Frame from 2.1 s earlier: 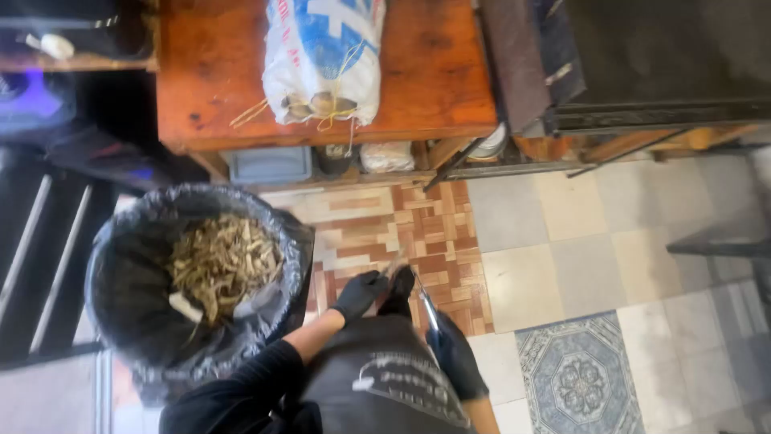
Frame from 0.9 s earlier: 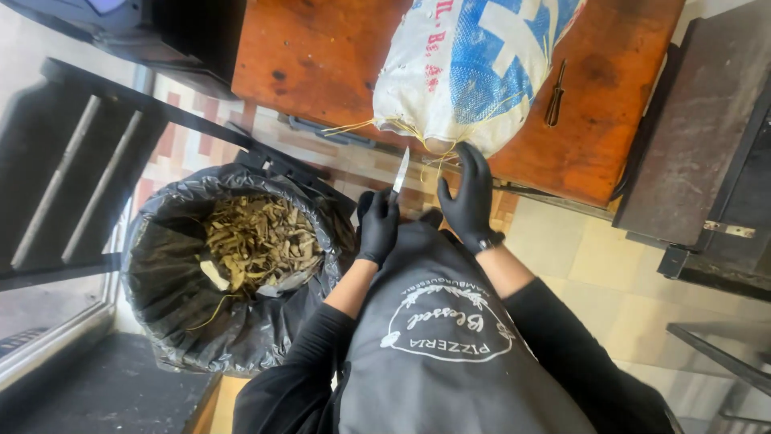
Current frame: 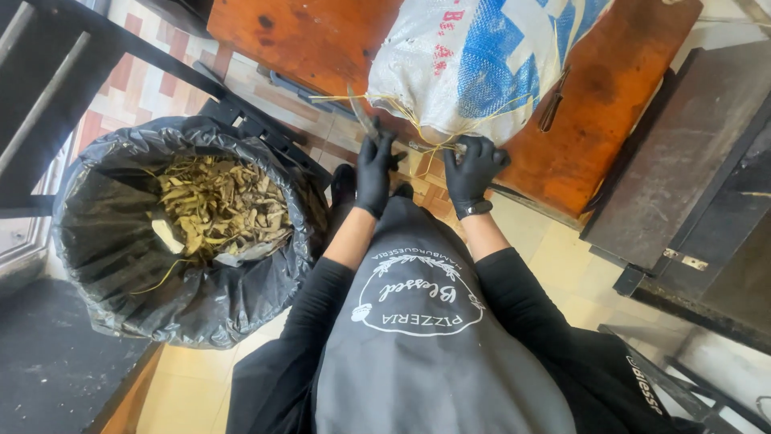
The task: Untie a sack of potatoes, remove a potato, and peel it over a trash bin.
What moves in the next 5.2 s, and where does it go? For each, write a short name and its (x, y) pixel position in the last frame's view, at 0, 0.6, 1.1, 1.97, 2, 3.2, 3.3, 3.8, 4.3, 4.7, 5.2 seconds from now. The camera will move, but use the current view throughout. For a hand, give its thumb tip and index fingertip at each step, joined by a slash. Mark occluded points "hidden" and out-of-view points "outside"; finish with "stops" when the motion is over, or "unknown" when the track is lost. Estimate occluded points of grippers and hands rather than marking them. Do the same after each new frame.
white and blue potato sack: (472, 54) (486, 44) (492, 64) (480, 71) (481, 72) (470, 71) (473, 72) (476, 79) (473, 79) (461, 75) (471, 76)
black-handled knife: (364, 119) (380, 88) (406, 166) (424, 150) (424, 151) (432, 149) (432, 149) (437, 156) (433, 160) (431, 155) (428, 150)
left hand: (389, 135)/(391, 129) (403, 109)/(402, 102) (403, 176)/(401, 171) (417, 156)/(406, 158) (417, 156)/(407, 157) (418, 152)/(408, 171) (420, 150)/(406, 171) (425, 149)/(420, 164) (423, 154)/(413, 178) (430, 158)/(430, 166) (415, 149)/(405, 152)
right hand: (448, 142)/(461, 138) (448, 145)/(454, 140) (450, 143)/(453, 138) (447, 142)/(452, 140) (446, 142)/(451, 140) (442, 144)/(439, 154) (443, 145)/(438, 154) (447, 148)/(441, 158) (438, 149)/(436, 164) (438, 153)/(435, 149) (441, 148)/(434, 153)

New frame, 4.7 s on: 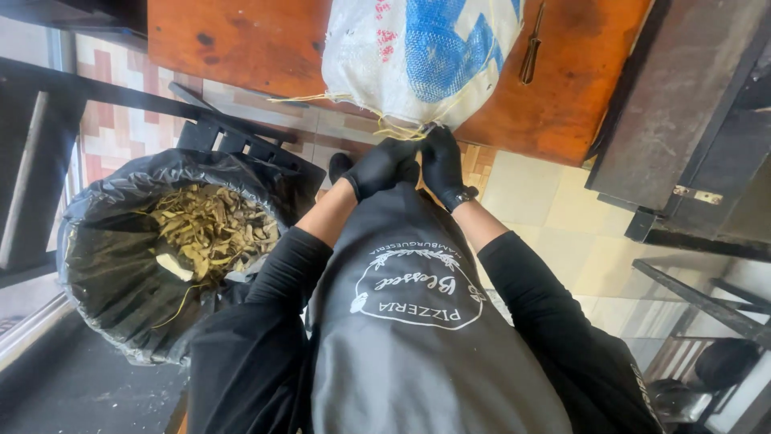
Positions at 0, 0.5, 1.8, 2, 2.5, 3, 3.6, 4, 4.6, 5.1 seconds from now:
white and blue potato sack: (424, 48) (435, 46) (460, 20) (464, 11) (464, 11) (464, 11) (464, 11) (464, 11) outside outside
black-handled knife: (406, 145) (403, 139) (392, 127) (381, 131) (348, 125) (351, 146) (295, 93) (262, 21) stops
left hand: (410, 145)/(412, 154) (394, 138)/(385, 143) (394, 127)/(383, 116) (384, 121)/(377, 117) (327, 120)/(353, 108) (320, 132)/(359, 128) (313, 105)/(317, 105) (363, 151)/(339, 114) (355, 106)/(353, 104) (355, 93)/(339, 88)
right hand: (419, 138)/(415, 135) (421, 131)/(416, 138) (466, 119)/(431, 124) (467, 115)/(425, 110) (463, 122)/(422, 117) (454, 129)/(417, 129) (446, 124)/(412, 122) (445, 126)/(409, 119) (381, 135)/(398, 115) (429, 114)/(402, 106)

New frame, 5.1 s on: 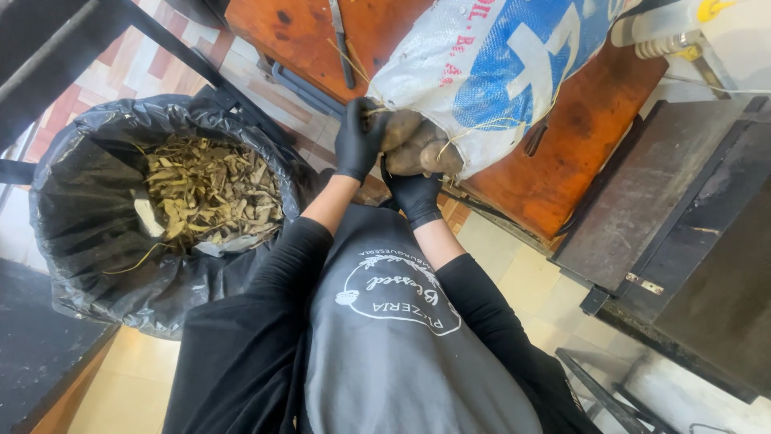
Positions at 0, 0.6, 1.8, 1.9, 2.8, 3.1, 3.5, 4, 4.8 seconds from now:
white and blue potato sack: (500, 66) (508, 48) stops
large long potato: (406, 159) (405, 158) (405, 159) (405, 159) (406, 164) (405, 160) (405, 163) (396, 165) (382, 162)
small round potato: (437, 157) (437, 157) (437, 157) (437, 157) (437, 157) (437, 157) (434, 160) (421, 142) (421, 140)
medium oblong potato: (400, 128) (389, 130) (385, 137) (391, 133) (380, 140) (380, 140) (387, 135) (391, 129) (391, 129)
left hand: (385, 116)/(371, 107) (382, 128)/(363, 123) (373, 135)/(357, 134) (384, 126)/(370, 126) (400, 170)/(382, 156) (395, 173)/(353, 144) (399, 167)/(362, 131) (394, 166)/(363, 128) (369, 175)/(353, 124)
right hand: (435, 152)/(413, 139) (443, 163)/(411, 148) (409, 180)/(399, 170) (409, 177)/(397, 170) (440, 183)/(421, 174) (445, 181)/(431, 169) (446, 175)/(434, 162) (455, 140)/(426, 134) (429, 152)/(430, 152)

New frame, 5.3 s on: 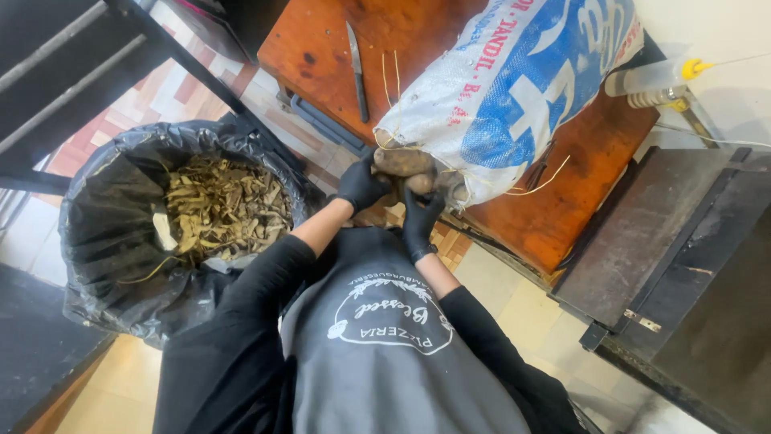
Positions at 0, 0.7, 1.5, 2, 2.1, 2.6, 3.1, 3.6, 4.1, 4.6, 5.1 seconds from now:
large long potato: (381, 193) (396, 194) (336, 199) (285, 287) (290, 304) (250, 224) (261, 226) (272, 213) (257, 223) (277, 224) (248, 258)
small round potato: (420, 182) (514, 226) outside stops
dark metal peeler: (536, 174) (536, 174) (562, 243) (578, 286) (581, 295) (235, 307) (233, 296) (236, 297) (237, 228) (237, 202) (231, 243)
left hand: (393, 185)/(381, 149) (391, 199)/(369, 173) (295, 229)/(292, 216) (196, 323)/(244, 251) (230, 328)/(271, 275) (224, 219)/(252, 204) (239, 221)/(260, 208) (247, 207)/(275, 192) (232, 229)/(252, 209) (242, 209)/(283, 208) (222, 256)/(246, 238)
right hand: (405, 183)/(419, 196) (532, 223)/(518, 226) (557, 174)/(565, 177) (656, 269)/(630, 270) (628, 254)/(601, 258) (259, 301)/(257, 278) (254, 292)/(245, 277) (254, 294)/(251, 275) (261, 225)/(252, 222) (245, 202)/(240, 196) (244, 250)/(239, 236)

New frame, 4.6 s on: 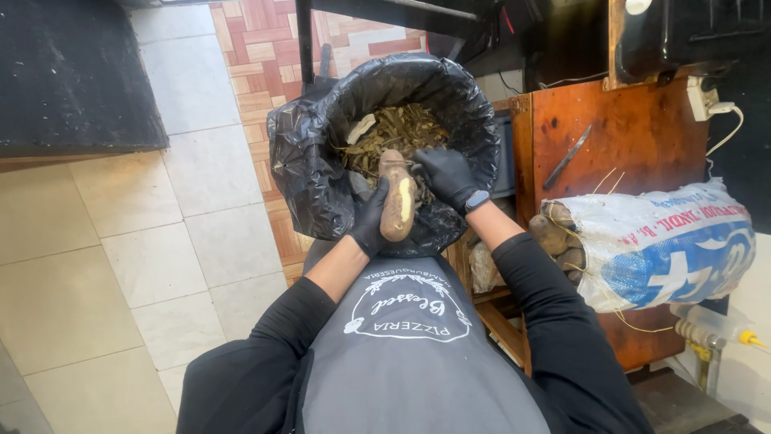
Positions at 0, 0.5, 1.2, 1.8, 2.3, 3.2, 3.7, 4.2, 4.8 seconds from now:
large long potato: (396, 197) (390, 202) (398, 207) (399, 203) (391, 192) (398, 214) (407, 222) (393, 191) (408, 191)
dark metal peeler: (412, 163) (424, 189) (416, 188) (417, 153) (418, 198) (425, 202) (409, 156) (441, 233) (428, 210)
left hand: (383, 165)/(414, 191) (381, 186)/(398, 190) (390, 188)/(388, 172) (386, 179)/(411, 188) (382, 176)/(402, 178) (392, 197)/(418, 222) (394, 202)/(422, 214) (380, 163)/(398, 175) (398, 170)/(419, 175)
right hand: (417, 168)/(417, 161) (426, 200)/(428, 188) (422, 193)/(431, 189) (415, 156)/(422, 159) (416, 207)/(426, 208) (432, 203)/(432, 200) (414, 167)/(418, 160) (444, 232)/(439, 228) (429, 208)/(437, 208)

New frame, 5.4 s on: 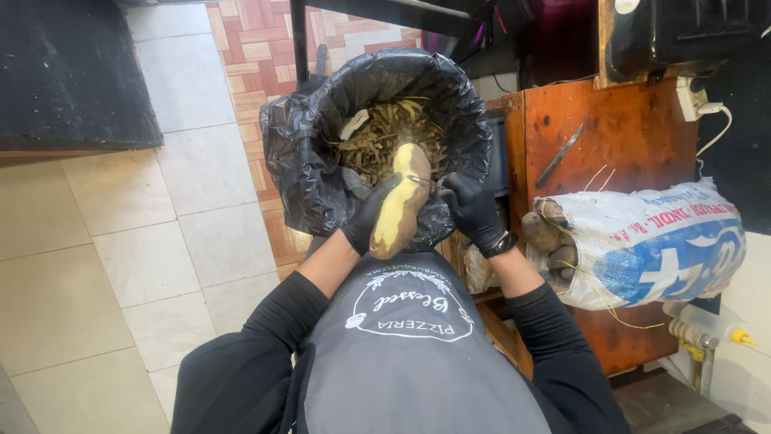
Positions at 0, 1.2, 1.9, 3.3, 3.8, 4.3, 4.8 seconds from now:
large long potato: (401, 201) (403, 185) (404, 200) (401, 204) (404, 203) (407, 212) (400, 199)
dark metal peeler: (431, 186) (419, 214) hidden (423, 191) (451, 180) (432, 183) (422, 219)
left hand: (399, 180)/(416, 192) (393, 162)/(411, 169) (398, 176)/(421, 179) (395, 180)/(421, 178) (396, 179)/(418, 189) (401, 187)/(429, 189) (388, 173)/(412, 180)
right hand: (437, 192)/(441, 189) (419, 222)/(429, 215) (425, 165)/(434, 168) (428, 196)/(436, 203) (459, 185)/(458, 191) (434, 186)/(443, 192) (426, 226)/(432, 220)

